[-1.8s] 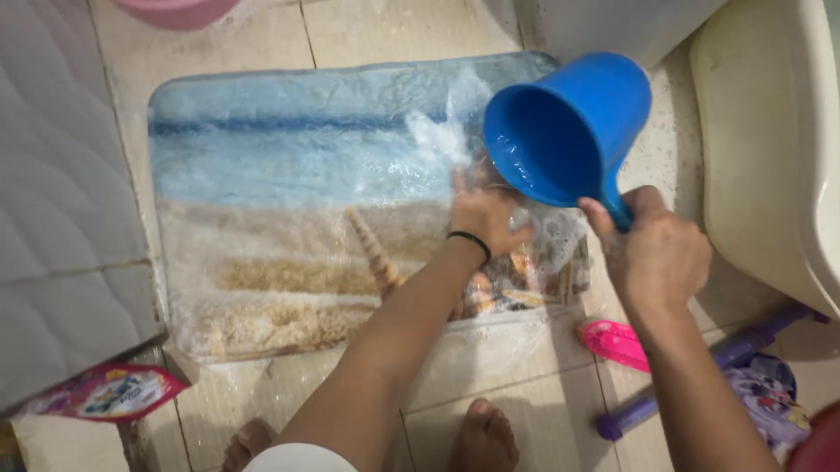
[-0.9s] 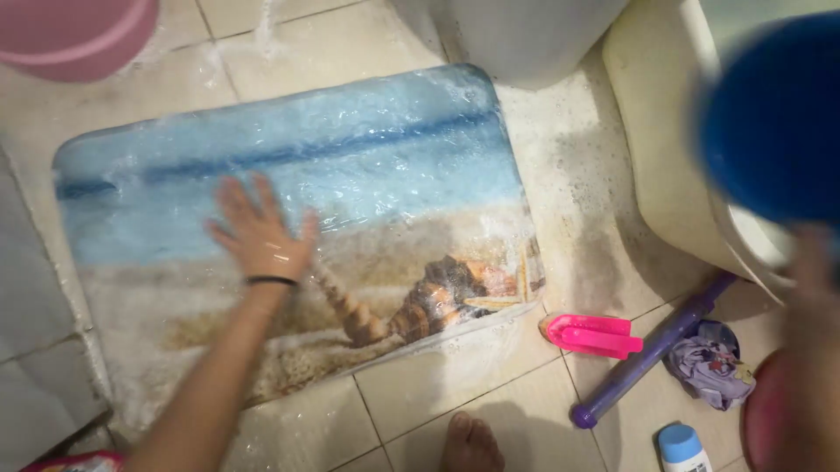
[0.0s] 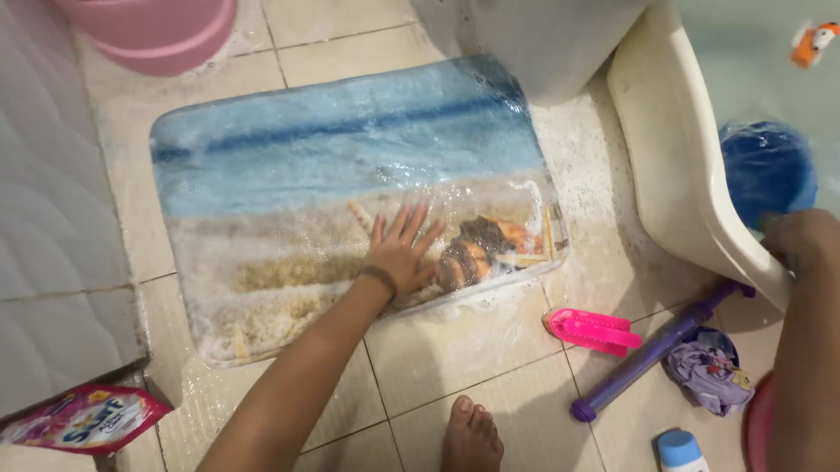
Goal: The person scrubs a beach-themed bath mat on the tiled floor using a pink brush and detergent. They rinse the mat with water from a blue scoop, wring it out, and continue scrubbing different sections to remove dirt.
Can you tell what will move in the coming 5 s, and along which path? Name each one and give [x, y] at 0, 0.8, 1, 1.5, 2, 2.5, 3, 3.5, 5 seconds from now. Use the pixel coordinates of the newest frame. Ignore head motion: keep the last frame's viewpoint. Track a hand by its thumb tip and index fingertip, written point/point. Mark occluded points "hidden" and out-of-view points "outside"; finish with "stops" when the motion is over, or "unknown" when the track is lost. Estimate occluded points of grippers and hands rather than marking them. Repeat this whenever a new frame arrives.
blue plastic water scoop: [764, 177] [749, 64] [596, 120] [364, 229] [214, 250] [137, 193] [130, 116] [419, 91] [672, 134]
left hand: [440, 268]/[443, 219] [510, 222]/[509, 216] [497, 222]/[497, 223] [309, 290]/[274, 262] [289, 298]/[242, 268] [308, 271]/[242, 239] [304, 208]/[270, 173] [332, 253]/[319, 223] [452, 270]/[447, 222]
right hand: [467, 405]/[478, 402] [784, 121]/[740, 138] [606, 179]/[598, 185] [456, 246]/[484, 260] [373, 255]/[413, 244] [332, 206]/[368, 188] [322, 159]/[353, 148] [503, 174]/[522, 168] [522, 370]/[530, 377]

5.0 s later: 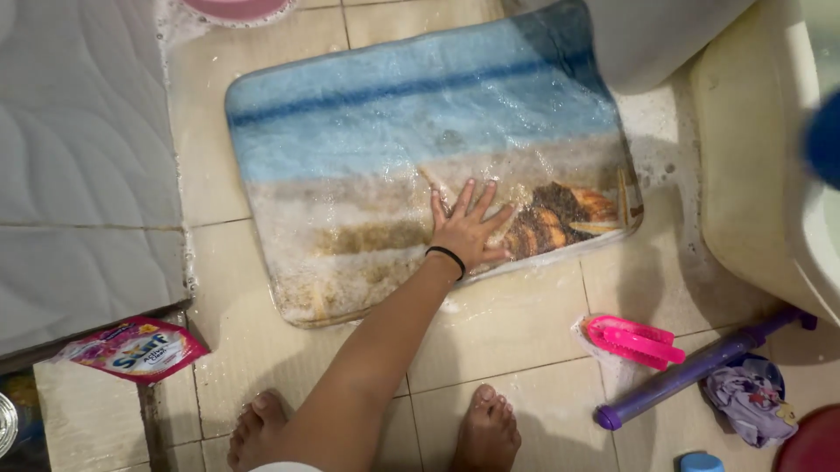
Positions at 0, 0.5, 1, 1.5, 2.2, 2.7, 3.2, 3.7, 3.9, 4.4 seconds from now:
blue plastic water scoop: [824, 138] [593, 185] [683, 100] outside outside outside stops
beach-themed bath mat: [430, 160] [430, 160] [430, 160] [430, 160] [433, 151] [384, 158] [382, 179] [383, 197] [399, 201] [444, 199]
pink scrub brush: [633, 341] [633, 341] [633, 341] [633, 341] [633, 341] [633, 341] [633, 341] [633, 341] [633, 341] [673, 340]
left hand: [511, 255]/[512, 208] [502, 211]/[496, 163] [497, 200]/[482, 149] [332, 263]/[341, 225] [336, 267]/[280, 226] [470, 275]/[425, 176] [481, 253]/[480, 220] [510, 278]/[497, 257] [460, 280]/[456, 239] [333, 243]/[292, 225]
right hand: [567, 365]/[574, 373] [604, 250]/[636, 253] [657, 209]/[694, 218] [501, 400]/[507, 400] [580, 191]/[623, 189] [478, 185]/[475, 186] [425, 198]/[458, 172] [465, 218]/[482, 213] [549, 252]/[559, 225] [680, 365]/[669, 309]

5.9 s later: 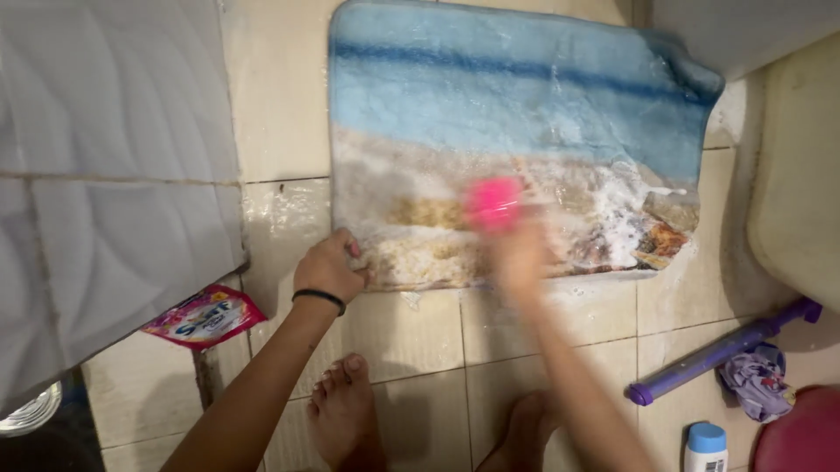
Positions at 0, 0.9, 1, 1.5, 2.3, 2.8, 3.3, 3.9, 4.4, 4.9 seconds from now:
beach-themed bath mat: [514, 151] [515, 162] [513, 162] [522, 161] [474, 147] [474, 147] [474, 147] [500, 136] [498, 155] [498, 147]
pink scrub brush: [496, 207] [609, 252] [480, 244] [468, 239] [461, 204] [329, 275] [361, 114] [411, 174] [555, 134] [531, 69]
left hand: [370, 271]/[350, 257] [354, 279]/[340, 260] [352, 280]/[338, 260] [357, 278]/[343, 258] [411, 337]/[399, 285] [413, 329]/[402, 283] [412, 328]/[403, 282] [362, 223]/[344, 206] [346, 258]/[343, 257] [342, 257]/[331, 249]
right hand: [485, 219]/[502, 211] [574, 254]/[592, 256] [499, 248]/[514, 255] [477, 255]/[491, 266] [464, 230]/[488, 209] [338, 207]/[335, 181] [388, 134]/[389, 102] [402, 196]/[432, 156] [531, 149]/[557, 128] [515, 88]/[548, 54]

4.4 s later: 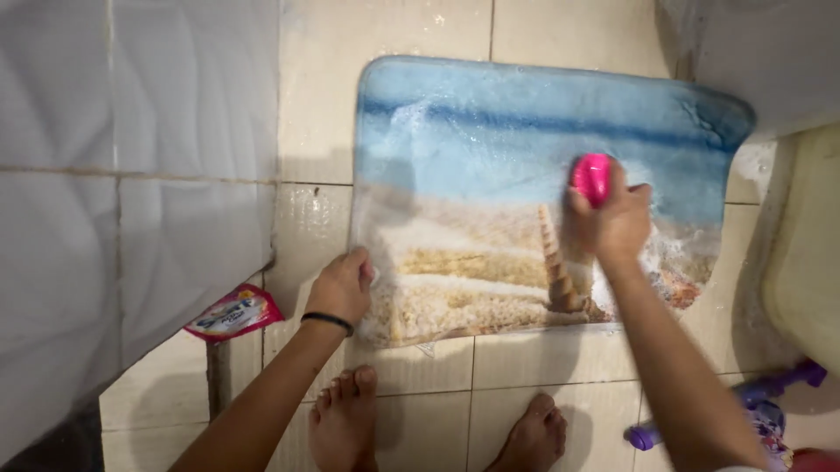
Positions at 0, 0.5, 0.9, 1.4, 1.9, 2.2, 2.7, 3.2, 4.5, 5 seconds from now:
beach-themed bath mat: [541, 199] [538, 194] [539, 198] [536, 197] [535, 195] [531, 191] [531, 199] [549, 207] [541, 236] [538, 242]
pink scrub brush: [593, 182] [577, 122] [630, 158] [638, 196] [403, 89] [354, 171] [396, 56] [496, 188] [554, 123] [688, 207]
left hand: [366, 273]/[364, 272] [363, 271]/[353, 262] [363, 273]/[351, 265] [384, 253]/[373, 225] [382, 267]/[352, 259] [375, 264]/[349, 256] [375, 267]/[346, 262] [414, 169]/[392, 158] [412, 219]/[376, 222] [416, 227]/[376, 229]
right hand: [562, 188]/[590, 170] [556, 129]/[592, 100] [598, 179]/[631, 152] [611, 198]/[651, 160] [411, 114]/[410, 80] [373, 165]/[351, 141] [410, 81]/[420, 46] [476, 201]/[507, 158] [549, 143]/[567, 144] [670, 188]/[714, 182]

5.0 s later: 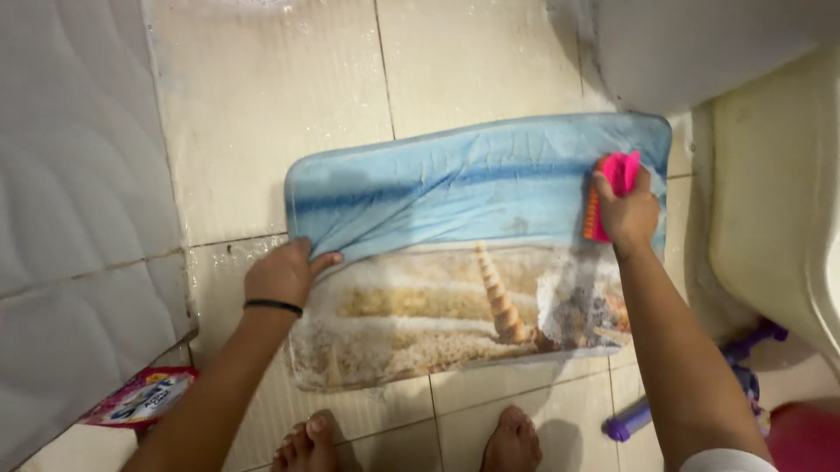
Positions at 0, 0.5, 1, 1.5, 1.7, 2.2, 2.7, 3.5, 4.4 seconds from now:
beach-themed bath mat: [479, 246] [453, 185] stops
pink scrub brush: [613, 193] [533, 208] [450, 22] outside [391, 147] [452, 82] [489, 55] [549, 154] [577, 167]
left hand: [343, 260]/[302, 268] [351, 221]/[345, 204] [408, 303]/[413, 256] [404, 303]/[409, 256] [403, 301]/[407, 255] [403, 304]/[408, 258] [402, 304]/[410, 260] [403, 314]/[412, 269] [476, 308]/[499, 281]
right hand: [592, 177]/[633, 164] [509, 224]/[535, 174] [437, 71]/[447, 18] [423, 49]/[415, 8] [422, 131]/[407, 108] [471, 116]/[459, 81] [492, 104]/[495, 56] [531, 181]/[554, 126] [542, 169]/[583, 140]

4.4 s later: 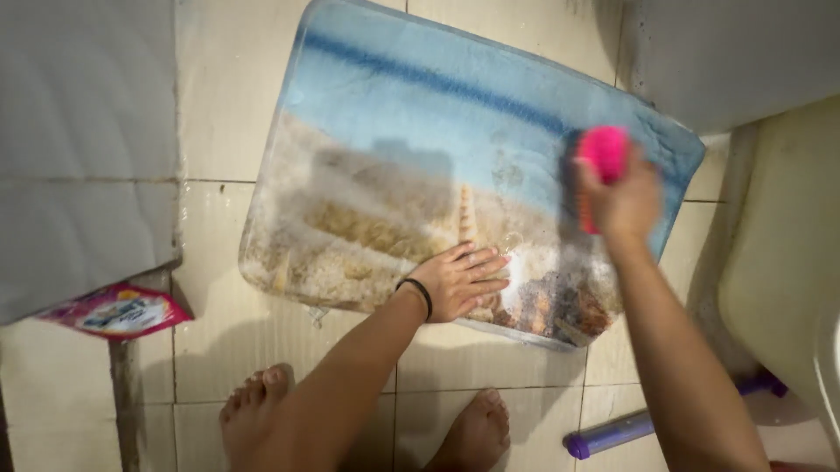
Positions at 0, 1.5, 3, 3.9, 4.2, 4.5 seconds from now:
pink scrub brush: [601, 168] [597, 302] stops
pink Surf detergent sachet: [118, 312] [479, 224] [545, 169] [546, 162] [541, 159] [381, 150]
left hand: [479, 303]/[506, 279] [470, 233]/[452, 207] [491, 156]/[490, 146] [493, 154]/[491, 143] [487, 148]/[488, 138] [335, 143]/[334, 123]
right hand: [566, 170]/[613, 146] [524, 226]/[510, 212] [573, 166]/[588, 143] [579, 167]/[590, 153] [565, 175]/[601, 133] [557, 224]/[600, 183]

